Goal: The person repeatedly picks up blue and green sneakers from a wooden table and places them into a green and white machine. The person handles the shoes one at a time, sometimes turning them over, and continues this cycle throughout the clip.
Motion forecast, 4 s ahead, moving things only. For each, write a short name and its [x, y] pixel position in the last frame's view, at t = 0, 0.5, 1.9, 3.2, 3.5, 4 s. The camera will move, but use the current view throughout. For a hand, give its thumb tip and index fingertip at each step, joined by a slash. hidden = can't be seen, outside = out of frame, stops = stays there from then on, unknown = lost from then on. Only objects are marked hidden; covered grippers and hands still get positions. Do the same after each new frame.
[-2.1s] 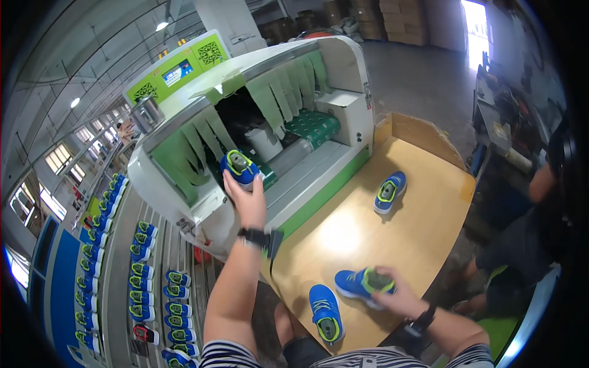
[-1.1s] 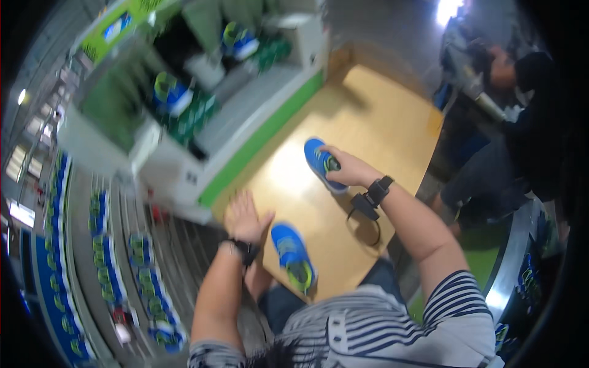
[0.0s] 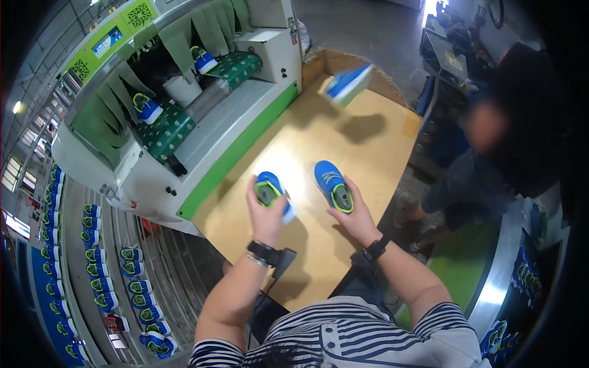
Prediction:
blue and green sneaker: [333, 187] [335, 180] [197, 61] [197, 61] [197, 61] hidden
blue and green sneaker: [273, 195] [158, 108] hidden [143, 113] hidden hidden
blue and green sneaker: [348, 85] [348, 85] [327, 218] [296, 231] [299, 228] [323, 232]
blue and green sneaker: hidden hidden hidden [339, 107] [339, 107] [350, 112]
left hand: [286, 198]/[261, 178] [178, 104]/[141, 105] [299, 219]/[293, 206] [258, 253]/[239, 229] [268, 254]/[245, 227] [280, 258]/[256, 228]
right hand: [332, 211]/[347, 178] [337, 197]/[350, 170] [313, 226]/[314, 208] [301, 252]/[302, 223] [306, 249]/[308, 222] [350, 134]/[355, 107]

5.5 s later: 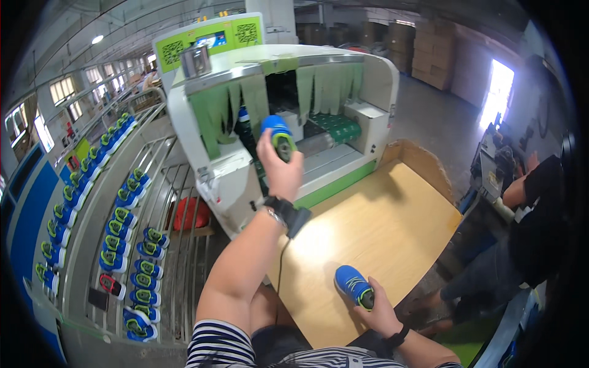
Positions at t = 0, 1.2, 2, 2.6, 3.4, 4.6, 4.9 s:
blue and green sneaker: [354, 286] [322, 112] [322, 112] [322, 112] hidden hidden hidden
blue and green sneaker: hidden [376, 198] [357, 275] stops
left hand: [294, 152]/[266, 132] [323, 272]/[306, 239] [321, 265]/[306, 234] [309, 261]/[301, 233] [311, 256]/[298, 235] [311, 266]/[299, 241] unknown
right hand: [356, 309]/[372, 279] [378, 201]/[384, 187] [368, 317]/[383, 289] [361, 308]/[379, 283] [354, 305]/[371, 279] [383, 285]/[390, 274] [412, 195]/[413, 201]

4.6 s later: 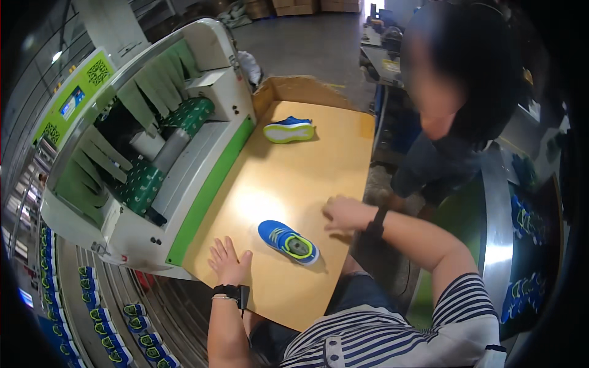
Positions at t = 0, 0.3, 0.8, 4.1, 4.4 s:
blue and green sneaker: [289, 131] [285, 133] [302, 166] [302, 221] [313, 213]
right hand: [327, 233]/[329, 217] [306, 127]/[314, 131] [319, 181]/[328, 159] [316, 234]/[318, 210] [323, 229]/[326, 205]

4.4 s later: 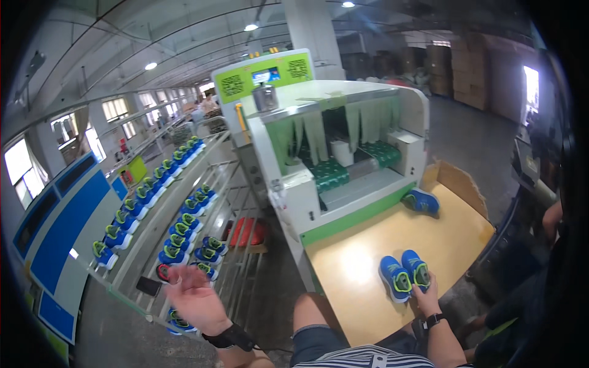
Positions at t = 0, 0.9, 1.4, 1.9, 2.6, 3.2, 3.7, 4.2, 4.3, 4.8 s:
blue and green sneaker: [416, 270] [389, 276] stops
blue and green sneaker: [421, 201] [421, 201] [421, 201] [421, 201] [406, 223] [318, 151] [312, 161] stops
blue and green sneaker: hidden [430, 210] [430, 210] [412, 236] [410, 262] [409, 264] [371, 140] [359, 144] stops
blue and green sneaker: hidden hidden hidden hidden hidden [447, 199] [447, 199] [404, 220] [396, 222] [404, 236]
left hand: [163, 294]/[169, 274] [361, 305]/[351, 278] [350, 298]/[346, 280] [343, 301]/[328, 269] [361, 281]/[347, 245] [326, 161]/[308, 147] [342, 272]/[331, 252] [345, 274]/[334, 256] [344, 273]/[333, 255] [348, 263]/[333, 246]
right hand: [412, 288]/[425, 273] [409, 279]/[413, 266] [437, 257]/[439, 242] [417, 261]/[413, 253] [413, 203]/[415, 204] [407, 285]/[419, 260] [375, 156]/[377, 138] [401, 227]/[411, 211] [398, 239]/[402, 215] [405, 248]/[416, 233]

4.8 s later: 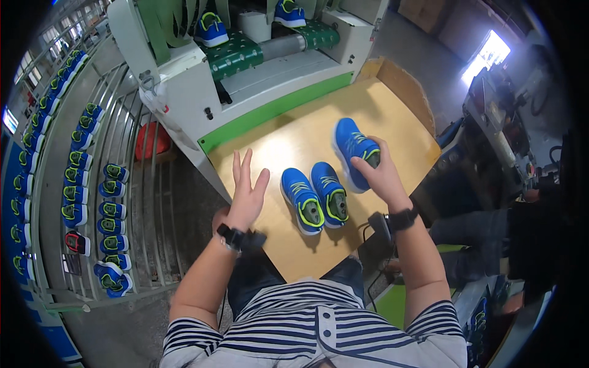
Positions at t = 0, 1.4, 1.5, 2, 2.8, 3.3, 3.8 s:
blue and green sneaker: [329, 193] [356, 145] [349, 80] [287, 10] stops
blue and green sneaker: [357, 152] [228, 28] [228, 28] [228, 28] [228, 28] [228, 28] hidden
blue and green sneaker: hidden [462, 131] [462, 131] [462, 131] [462, 131] [362, 181] [227, 29]
left hand: [271, 178]/[247, 152] [263, 101]/[238, 68] [269, 150]/[249, 116] [267, 187]/[247, 153] [268, 172]/[254, 143] [369, 198]/[355, 167] [245, 45]/[210, 22]
right hand: [351, 161]/[364, 140] [359, 157]/[376, 136] [355, 94]/[373, 77] [328, 50]/[335, 42] [379, 182]/[377, 173] [385, 207]/[375, 202] [293, 228]/[303, 189]

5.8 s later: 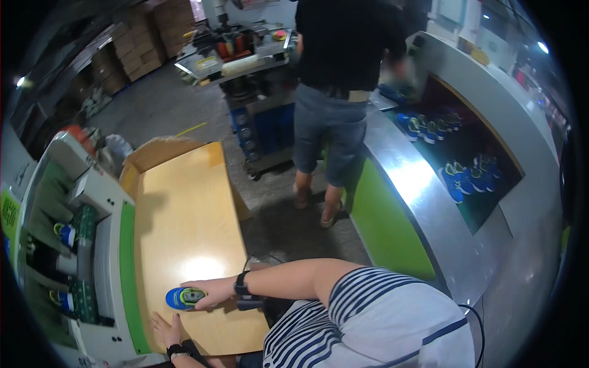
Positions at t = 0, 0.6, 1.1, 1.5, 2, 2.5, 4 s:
blue and green sneaker: hidden hidden hidden [167, 170] [167, 170] [152, 170] [58, 287]
right hand: [201, 309]/[181, 286] [216, 307]/[195, 281] [216, 307]/[195, 282] [217, 308]/[196, 282] [214, 294]/[199, 280] [173, 166]/[181, 145] [208, 309]/[191, 284]

